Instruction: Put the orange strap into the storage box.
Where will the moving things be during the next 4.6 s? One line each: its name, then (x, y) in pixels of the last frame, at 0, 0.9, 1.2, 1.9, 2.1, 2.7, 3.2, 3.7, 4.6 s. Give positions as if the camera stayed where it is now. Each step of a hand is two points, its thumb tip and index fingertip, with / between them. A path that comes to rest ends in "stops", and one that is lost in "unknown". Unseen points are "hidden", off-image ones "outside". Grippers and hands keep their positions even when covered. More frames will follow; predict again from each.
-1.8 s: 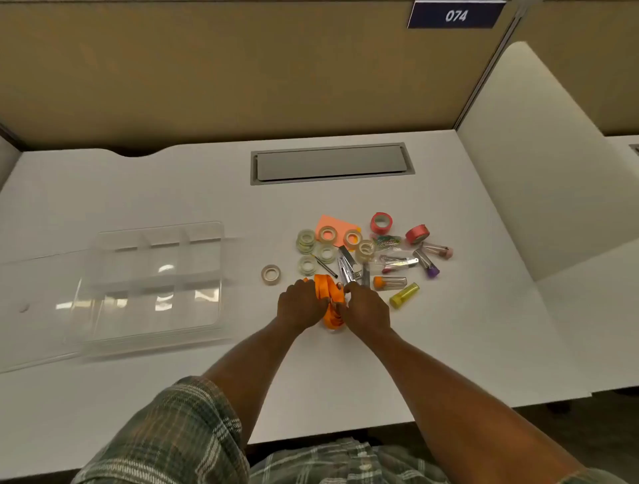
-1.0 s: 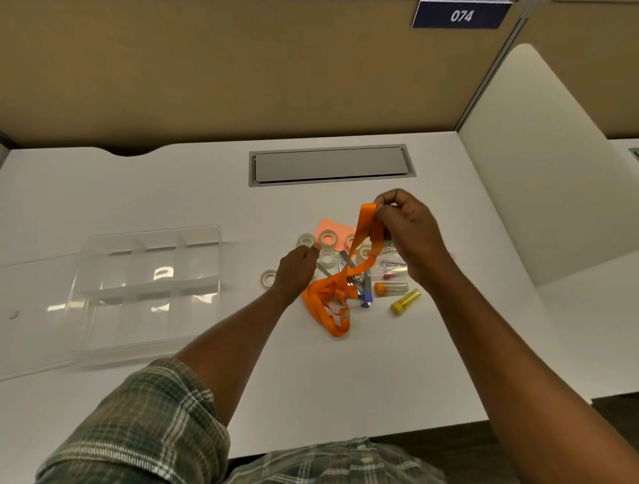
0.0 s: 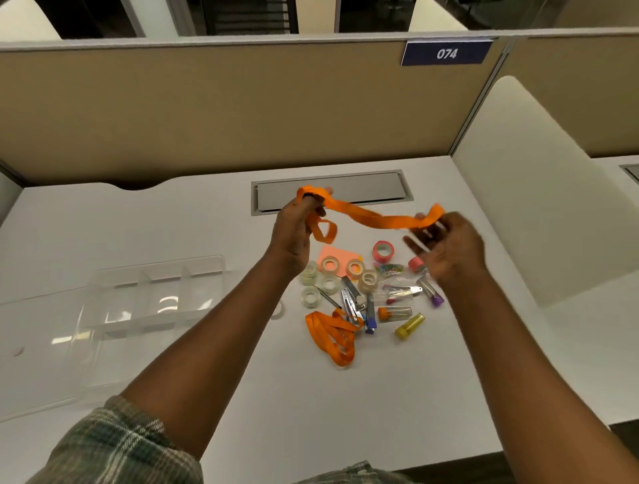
orange lanyard strap: (361, 215) (279, 263) (279, 273) (277, 282) (246, 305) (167, 302) (188, 329) (201, 332) (198, 343)
orange lanyard strap: (332, 337) (327, 316) (331, 281) (251, 208) (241, 219) (170, 283) (183, 312) (202, 319) (204, 327)
left hand: (318, 196)/(333, 197) (263, 219)/(280, 233) (262, 232)/(281, 243) (243, 244)/(282, 247) (213, 249)/(251, 258) (106, 264)/(139, 268) (162, 303)/(180, 308) (192, 335)/(191, 335) (247, 328)/(242, 314)
right hand: (435, 217)/(425, 215) (332, 312)/(342, 322) (342, 251)/(341, 266) (276, 180)/(259, 188) (268, 194)/(251, 202) (202, 274)/(190, 282) (200, 313)/(193, 318) (207, 337)/(211, 341) (279, 330)/(286, 327)

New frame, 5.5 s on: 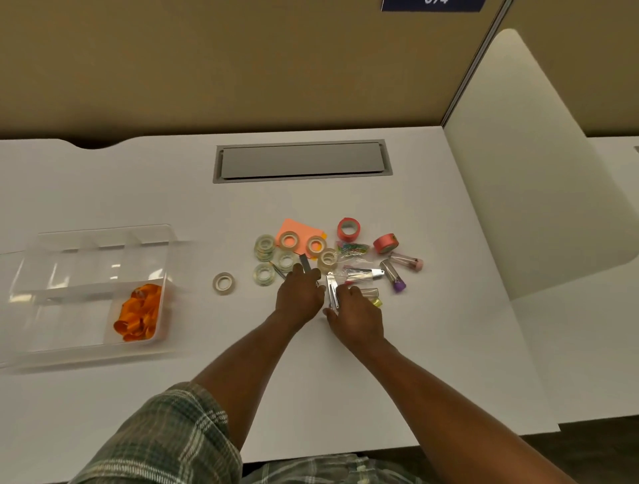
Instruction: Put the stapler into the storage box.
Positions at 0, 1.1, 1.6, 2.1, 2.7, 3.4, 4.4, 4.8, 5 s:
silver and grey stapler: (307, 267) (227, 273) (129, 258) (142, 245) (149, 249) hidden (155, 259) stops
dark blue stapler: hidden (267, 281) (153, 251) (153, 243) hidden hidden (161, 259) stops
light blue stapler: (332, 291) (332, 291) (332, 291) (332, 291) (332, 291) (332, 291) (305, 286) stops
left hand: (322, 286)/(317, 278) (215, 283)/(230, 277) (114, 258)/(123, 252) (132, 252)/(144, 251) (141, 267)/(146, 252) (171, 252)/(168, 241) (318, 305)/(311, 294) (315, 303)/(310, 295) (313, 299)/(311, 292)
right hand: (324, 308)/(338, 287) (259, 268)/(265, 289) (143, 249)/(164, 255) (139, 239)/(160, 244) (149, 259)/(150, 261) (176, 270)/(182, 264) (379, 279)/(375, 267) (376, 273)/(370, 260) (373, 278)/(367, 260)

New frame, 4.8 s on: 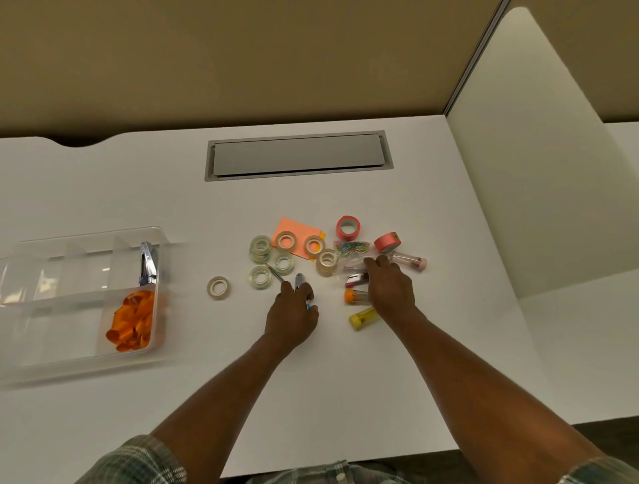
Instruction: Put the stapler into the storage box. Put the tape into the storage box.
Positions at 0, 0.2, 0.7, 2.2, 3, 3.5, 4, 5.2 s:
light blue stapler: (303, 288) (305, 291) (293, 289) (127, 256) (124, 261) stops
pink stapler: (357, 278) (352, 275) (345, 273) (145, 259) (138, 260) stops
whitish tape roll: (219, 287) (219, 287) (219, 287) hidden hidden hidden (217, 285) (161, 300)
clear tape roll: (260, 276) (260, 276) (260, 276) (260, 276) (260, 276) (260, 276) (260, 276) (201, 284)
left hand: (313, 307)/(308, 298) (312, 303)/(309, 296) (291, 295)/(294, 290) (115, 259)/(111, 247) (123, 256)/(125, 247) (208, 271)/(213, 269) (241, 310)/(232, 293) (156, 301)/(143, 301)
right hand: (377, 274)/(370, 261) (374, 279)/(367, 260) (354, 263)/(363, 248) (131, 252)/(134, 230) (139, 257)/(136, 249) (254, 262)/(247, 263) (269, 295)/(266, 277) (184, 278)/(193, 282)

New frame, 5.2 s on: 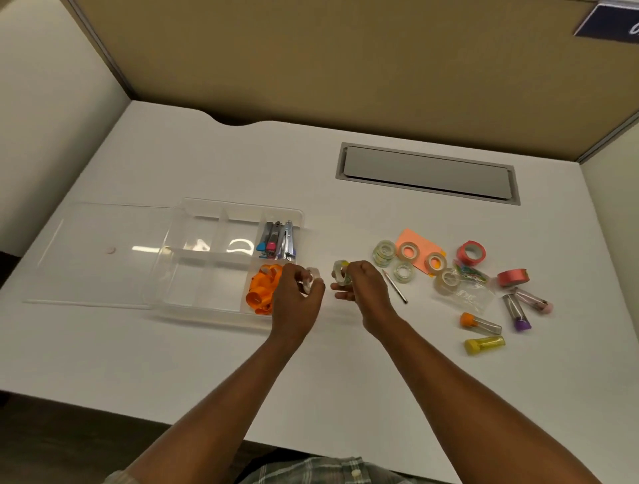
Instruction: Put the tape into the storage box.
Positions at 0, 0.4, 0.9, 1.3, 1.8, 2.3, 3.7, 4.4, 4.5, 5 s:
whitish tape roll: (310, 278) (224, 279) (223, 285) (223, 289) stops
clear tape roll: (341, 272) (247, 265) (243, 269) (241, 272) stops
clear greenish tape roll: (384, 250) (384, 250) (384, 250) (384, 250) (384, 250) (383, 249) (231, 278) (226, 284) (225, 285) (222, 289)
clear tape roll: (403, 270) (403, 270) (403, 270) (403, 270) (402, 271) (401, 271) (251, 269) (241, 273) (240, 274) (234, 277)
left hand: (313, 278)/(304, 275) (231, 290)/(215, 265) (230, 298)/(203, 253) (235, 280)/(223, 255) (340, 274)/(332, 258) (382, 281)/(382, 251) (239, 286)/(222, 263) (247, 283)/(234, 260) (262, 279)/(251, 258) (370, 298)/(363, 279)
right hand: (340, 264)/(338, 269) (240, 278)/(239, 251) (235, 283)/(224, 260) (238, 273)/(243, 260) (358, 275)/(366, 265) (410, 289)/(407, 269) (248, 277)/(253, 267) (254, 274)/(256, 260) (269, 274)/(271, 261) (387, 283)/(389, 273)

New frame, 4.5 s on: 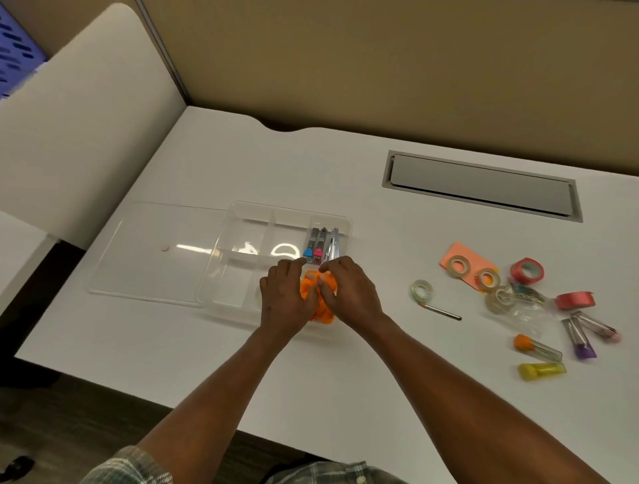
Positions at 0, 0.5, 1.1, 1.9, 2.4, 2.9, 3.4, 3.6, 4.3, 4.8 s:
clear greenish tape roll: (421, 290) (421, 290) (431, 285) (344, 282) (281, 279) hidden hidden hidden hidden hidden
beige tape roll: (458, 265) (458, 265) (458, 265) (458, 265) (458, 265) (458, 265) (458, 265) (458, 265) (459, 265) (449, 274)
beige tape roll: (487, 278) (487, 278) (489, 279) (428, 281) (307, 275) hidden hidden hidden hidden hidden
left hand: (314, 285)/(303, 264) (423, 312)/(415, 293) (454, 321)/(428, 304) (413, 285)/(409, 280) (276, 279)/(274, 267) (259, 283)/(259, 274) (305, 267)/(305, 264) (346, 269)/(345, 268) (482, 301)/(474, 286) (475, 308)/(460, 293)
right hand: (321, 281)/(323, 268) (440, 298)/(442, 288) (474, 301)/(477, 294) (435, 281)/(438, 272) (318, 270)/(313, 265) (288, 283)/(283, 267) (331, 277)/(330, 266) (365, 279)/(363, 269) (495, 318)/(495, 303) (491, 322)/(488, 311)

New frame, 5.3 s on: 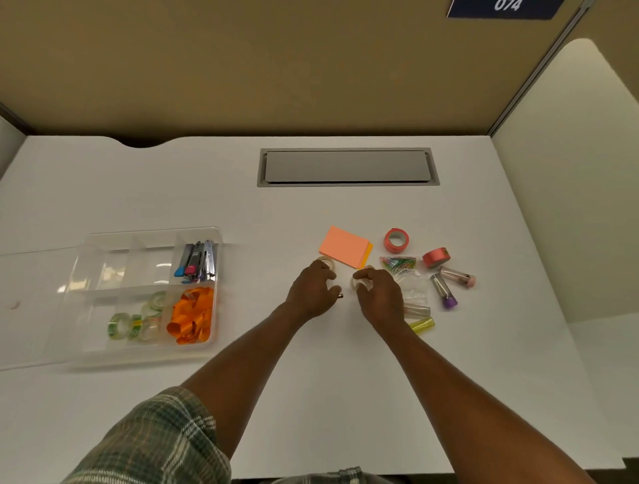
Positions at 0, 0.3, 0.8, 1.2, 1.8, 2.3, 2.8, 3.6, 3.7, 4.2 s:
beige tape roll: (326, 264) (275, 274) (182, 292) (133, 330) hidden hidden hidden hidden hidden hidden
yellowish tape roll: (360, 280) (329, 272) (203, 287) (143, 299) (129, 303) hidden hidden hidden hidden hidden
yellowish tape roll: (370, 280) (370, 280) (370, 280) (370, 280) (370, 280) (370, 280) (370, 280) (360, 283) (360, 289) (333, 278)
left hand: (337, 287)/(331, 276) (301, 271)/(303, 267) (161, 299)/(161, 289) (115, 333)/(116, 321) (111, 326)/(103, 327) (141, 339)/(125, 337) (179, 323)/(170, 315) (292, 346)/(286, 311) (292, 345)/(286, 311) (285, 353)/(281, 319)
right hand: (364, 284)/(357, 277) (331, 272)/(336, 258) (195, 287)/(198, 284) (143, 307)/(136, 307) (134, 308)/(125, 306) (144, 308)/(138, 300) (187, 296)/(185, 286) (359, 307)/(362, 289) (363, 305)/(363, 291) (322, 287)/(329, 285)

